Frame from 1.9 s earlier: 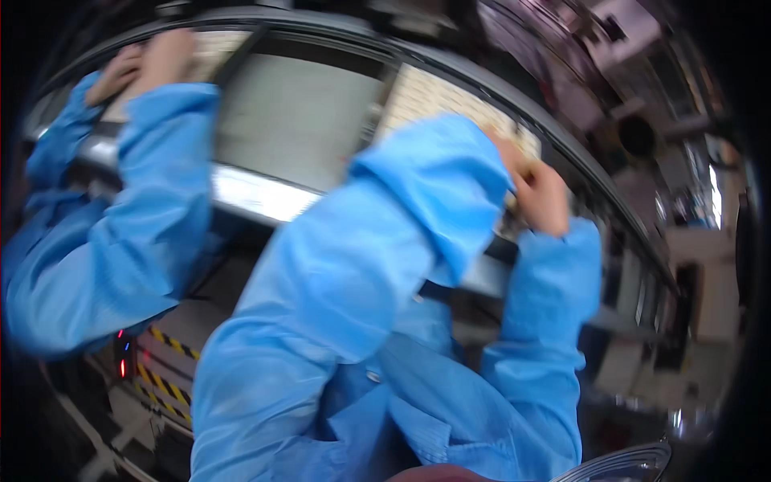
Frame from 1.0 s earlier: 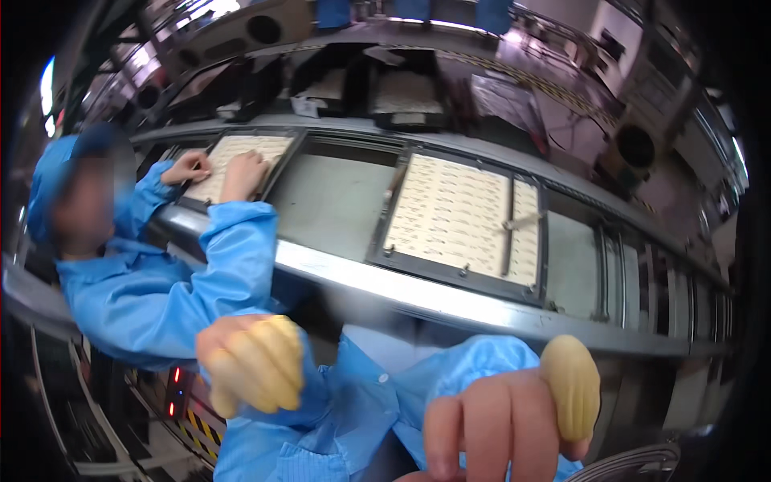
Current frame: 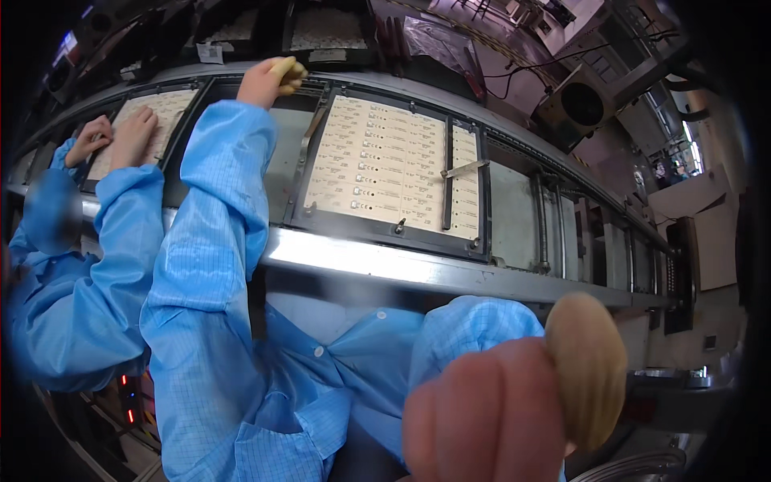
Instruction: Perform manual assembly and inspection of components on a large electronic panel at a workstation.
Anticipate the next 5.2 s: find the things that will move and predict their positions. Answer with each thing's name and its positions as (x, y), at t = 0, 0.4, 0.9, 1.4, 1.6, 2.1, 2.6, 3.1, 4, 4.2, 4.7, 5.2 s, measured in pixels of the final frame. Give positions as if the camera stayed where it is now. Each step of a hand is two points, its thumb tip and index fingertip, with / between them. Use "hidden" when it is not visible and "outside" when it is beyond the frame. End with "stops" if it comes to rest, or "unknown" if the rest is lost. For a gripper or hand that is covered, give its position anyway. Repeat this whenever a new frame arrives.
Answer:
red and black hold-down bar: hidden hidden hidden hidden hidden hidden (481, 146) (417, 159) (387, 153) stops
left hand: (299, 59)/(306, 69) (320, 96)/(322, 113) (320, 104)/(316, 121) (327, 99)/(321, 112) (323, 100)/(318, 111) (343, 120)/(319, 146) (296, 127)/(290, 128) (279, 138)/(276, 134) (277, 144)/(275, 138) (274, 138)/(270, 133) (274, 123)/(268, 120) (274, 129)/(269, 127)
right hand: outside (470, 276)/(348, 203) (403, 22)/(411, 13) (403, 34)/(406, 31) (403, 33)/(404, 26) (468, 44)/(468, 23) (469, 169)/(492, 138) (411, 186)/(427, 151) (384, 178)/(397, 144) stops

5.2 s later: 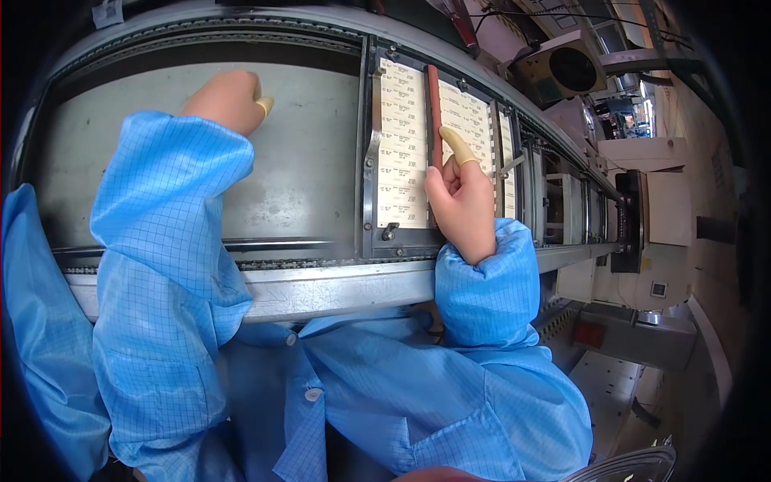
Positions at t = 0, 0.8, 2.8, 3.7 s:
cream circuit panel in black carrier: (440, 151) (440, 151) hidden (566, 196)
cream circuit panel in black carrier: (75, 150) (75, 150) (75, 150) (29, 163)
metal clamp lever: (375, 118) (394, 114) hidden hidden
left hand: (259, 100)/(246, 96) (358, 68)/(336, 66) (144, 102)/(131, 92) (98, 145)/(68, 141)
right hand: (433, 171)/(444, 131) (414, 165)/(429, 128) (521, 186)/(560, 165) (531, 185)/(556, 173)

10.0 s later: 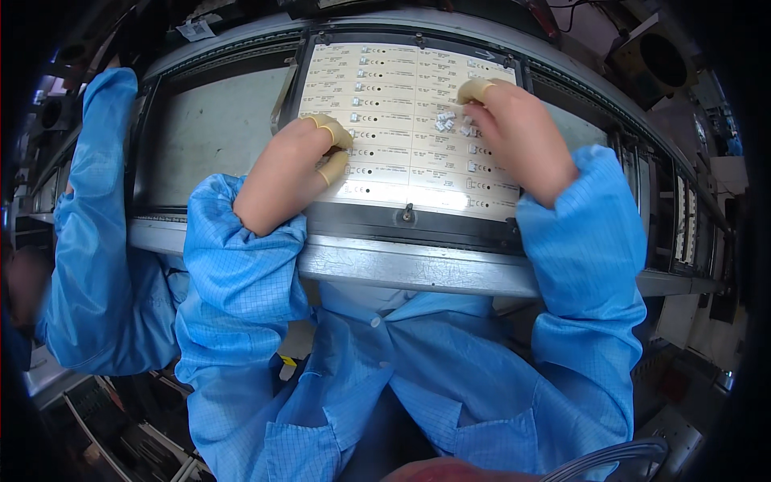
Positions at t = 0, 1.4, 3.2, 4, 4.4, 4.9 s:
left hand: (342, 157)/(344, 146) (439, 134)/(440, 110) (259, 57)/(269, 61) (267, 66)/(275, 49) (381, 191)/(396, 176) (386, 178)/(392, 165)
right hand: (471, 113)/(469, 102) (489, 198)/(490, 183) (452, 200)/(456, 193) (488, 135)/(487, 140) (548, 145)/(543, 134) (548, 140)/(543, 129)

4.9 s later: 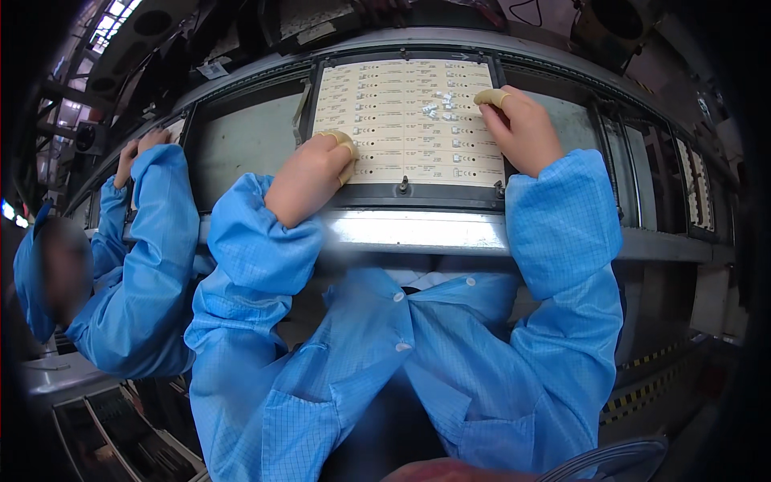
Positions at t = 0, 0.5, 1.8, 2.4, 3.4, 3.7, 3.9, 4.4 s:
left hand: (351, 166)/(355, 155) (395, 125)/(400, 100) (427, 118)/(429, 108) outside (434, 93)/(431, 84) (356, 85)/(361, 74) (323, 133)/(328, 122) (346, 170)/(352, 157)
right hand: (487, 109)/(482, 102) (451, 98)/(450, 91) (499, 64)/(502, 61) (503, 69)/(506, 67) (491, 56)/(495, 55) (479, 60)/(479, 57) (463, 112)/(458, 103) (470, 175)/(468, 166)

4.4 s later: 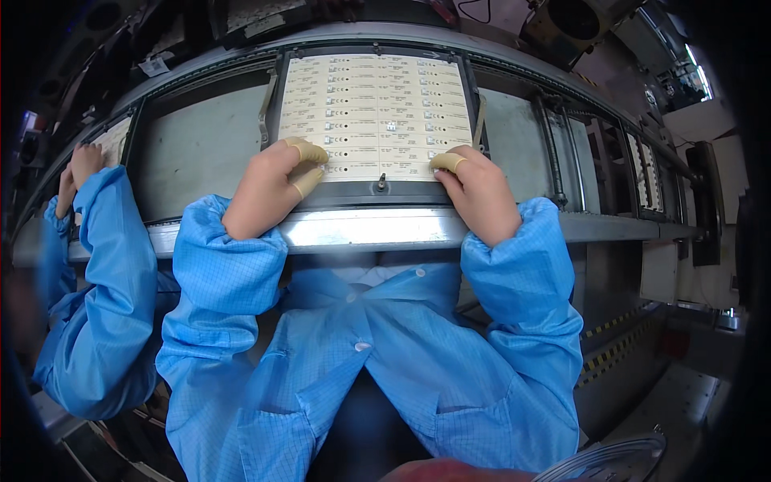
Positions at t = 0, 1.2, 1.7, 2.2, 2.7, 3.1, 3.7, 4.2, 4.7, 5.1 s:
red and black hold-down bar: hidden hidden hidden hidden hidden hidden outside (453, 99) (438, 101) (441, 109)
left hand: (315, 173)/(321, 159) (322, 178)/(326, 169) (294, 88)/(290, 84) (260, 75)/(258, 72) (267, 82)/(262, 82) (263, 87)/(265, 83) (260, 80)/(261, 75) (369, 116)/(376, 103) (412, 118)/(442, 88) (443, 137)/(443, 92)
right hand: (441, 174)/(438, 165) (468, 159)/(465, 142) (402, 129)/(403, 121) outside (340, 6)/outside (348, 6)/outside outside (444, 143)/(444, 99) (442, 146)/(445, 106) (484, 151)/(489, 128)

